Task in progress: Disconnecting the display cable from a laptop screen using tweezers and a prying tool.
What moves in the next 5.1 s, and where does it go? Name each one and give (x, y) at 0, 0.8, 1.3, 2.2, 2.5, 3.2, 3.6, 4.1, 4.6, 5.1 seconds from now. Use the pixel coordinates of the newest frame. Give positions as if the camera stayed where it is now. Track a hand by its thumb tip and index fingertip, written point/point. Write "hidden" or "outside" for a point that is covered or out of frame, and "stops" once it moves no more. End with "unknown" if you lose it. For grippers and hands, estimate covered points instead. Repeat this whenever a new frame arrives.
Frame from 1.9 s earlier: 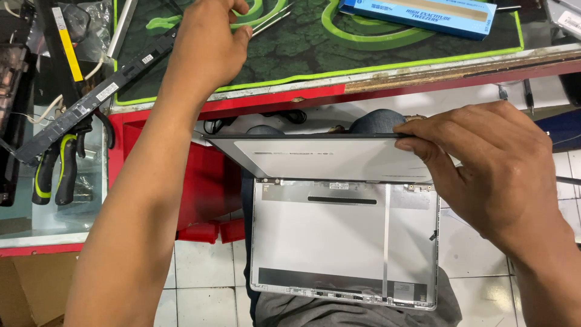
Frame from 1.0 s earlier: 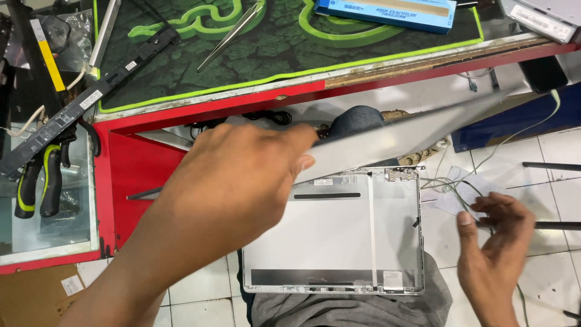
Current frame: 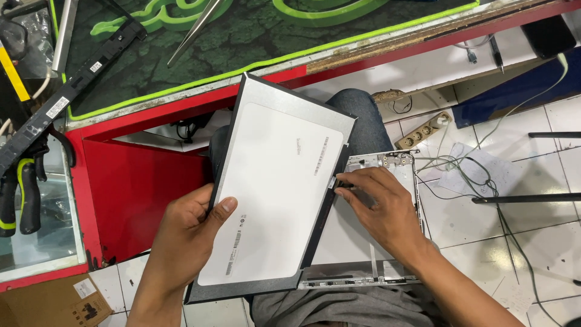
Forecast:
laptop LCD panel with white back: (272, 191) (290, 145) (285, 138) stops
curved metal tweezers: (196, 30) (196, 30) (201, 23) (311, 214) (312, 214) (310, 214) (309, 221) (310, 231) (314, 213) (320, 214)
left hand: (234, 197)/(223, 225) (266, 131)/(261, 144) (195, 36)/(191, 38) (309, 231)/(309, 223) (311, 229)/(312, 224) (313, 227)/(311, 229) (307, 230)/(315, 222) (308, 236)/(320, 226) (325, 228)/(317, 236) (328, 223)/(315, 233)
right hand: (338, 193)/(339, 177) (356, 101)/(355, 104) (349, 83)/(344, 89) (348, 76)/(341, 75) (356, 63)/(345, 80) (355, 64)/(360, 92) (355, 63)/(351, 86) (355, 64)/(348, 83) (355, 64)/(361, 93) (353, 67)/(348, 81)

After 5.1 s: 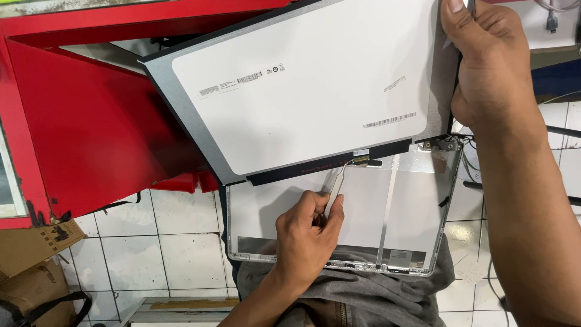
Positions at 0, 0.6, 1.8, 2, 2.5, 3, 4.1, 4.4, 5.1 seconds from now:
curved metal tweezers: (334, 192) (334, 191) (321, 182) (324, 180) (322, 181) (334, 180) (320, 189) (323, 189) (326, 186)
left hand: (341, 202)/(325, 213) (340, 201)/(325, 212) (324, 190)/(307, 199) (319, 191)/(303, 199) (325, 190)/(309, 196) (326, 191)/(308, 201) (323, 197)/(309, 206) (326, 195)/(315, 202) (330, 191)/(318, 204)
right hand: outside/(427, 19) outside outside/(429, 8) outside/(426, 2) outside/(427, 6) (437, 0)/outside (433, 2)/(429, 9) (430, 6)/(437, 22) (429, 9)/(458, 42)

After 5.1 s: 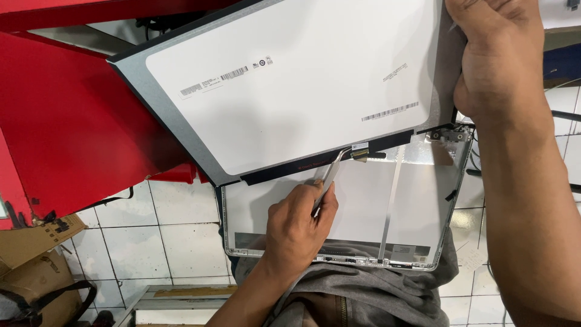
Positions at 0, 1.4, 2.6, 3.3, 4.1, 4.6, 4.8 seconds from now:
right hand: outside/(475, 21) outside/(486, 22) outside/(478, 23) (440, 2)/(480, 23) outside/(466, 9) outside/(479, 17) outside/(461, 1)

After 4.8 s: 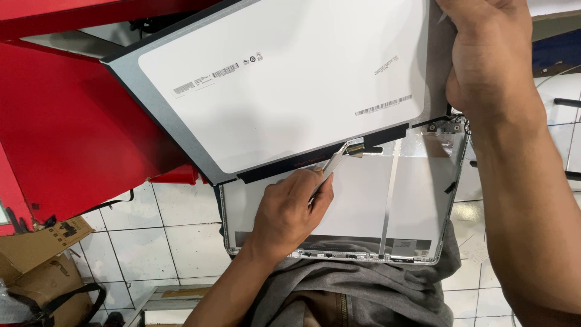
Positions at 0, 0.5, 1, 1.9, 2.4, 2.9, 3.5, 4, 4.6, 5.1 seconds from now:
curved metal tweezers: (328, 170) (326, 165) (323, 161) (328, 164) (329, 164) (326, 157) (329, 157) (332, 157) stops
left hand: (328, 178)/(318, 188) (314, 170)/(313, 181) (317, 169)/(308, 170) (328, 172)/(317, 183) (330, 173)/(317, 185) (318, 164)/(303, 178) (320, 164)/(308, 180) (326, 164)/(312, 179) (331, 167)/(317, 176) (332, 167)/(323, 173)

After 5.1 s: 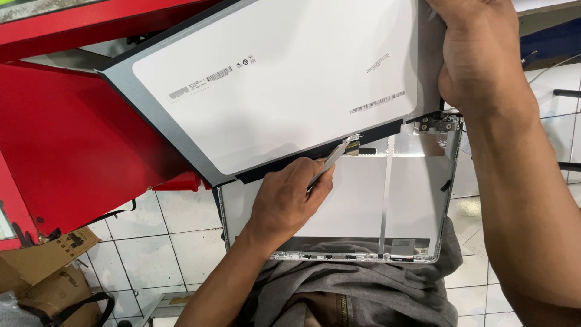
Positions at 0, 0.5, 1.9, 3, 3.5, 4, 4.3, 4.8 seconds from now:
laptop LCD panel with white back: (282, 80) (282, 80) (275, 79) (272, 74) (271, 75) (274, 74) stops
curved metal tweezers: (329, 162) (328, 162) outside stops
left hand: (327, 172)/(318, 178) (327, 172)/(317, 178) (331, 154)/(326, 140) (330, 148)/(332, 145) (312, 148)/(328, 153) (328, 150)/(334, 151) (332, 147)/(333, 147) (309, 156)/(332, 145)
right hand: outside outside outside outside/(386, 2) outside/(389, 11) stops

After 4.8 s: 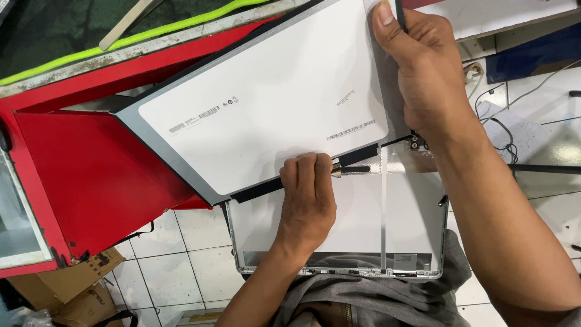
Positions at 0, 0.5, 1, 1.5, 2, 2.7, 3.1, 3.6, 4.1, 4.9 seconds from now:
left hand: (306, 175)/(326, 163) (318, 171)/(332, 168) (317, 164)/(330, 166) (305, 167)/(331, 166) (328, 164)/(338, 163) (306, 163)/(330, 158) (318, 161)/(335, 163) (313, 156)/(333, 163) (325, 163)/(334, 167) (311, 160)/(322, 172)
right hand: (375, 5)/(362, 45) (377, 7)/(363, 42) (377, 6)/(363, 42) (379, 5)/(386, 50) (378, 6)/(353, 28) (375, 11)/(382, 40) (378, 8)/(364, 12) (377, 8)/(365, 15) (378, 4)/(372, 9) (379, 8)/(367, 8)

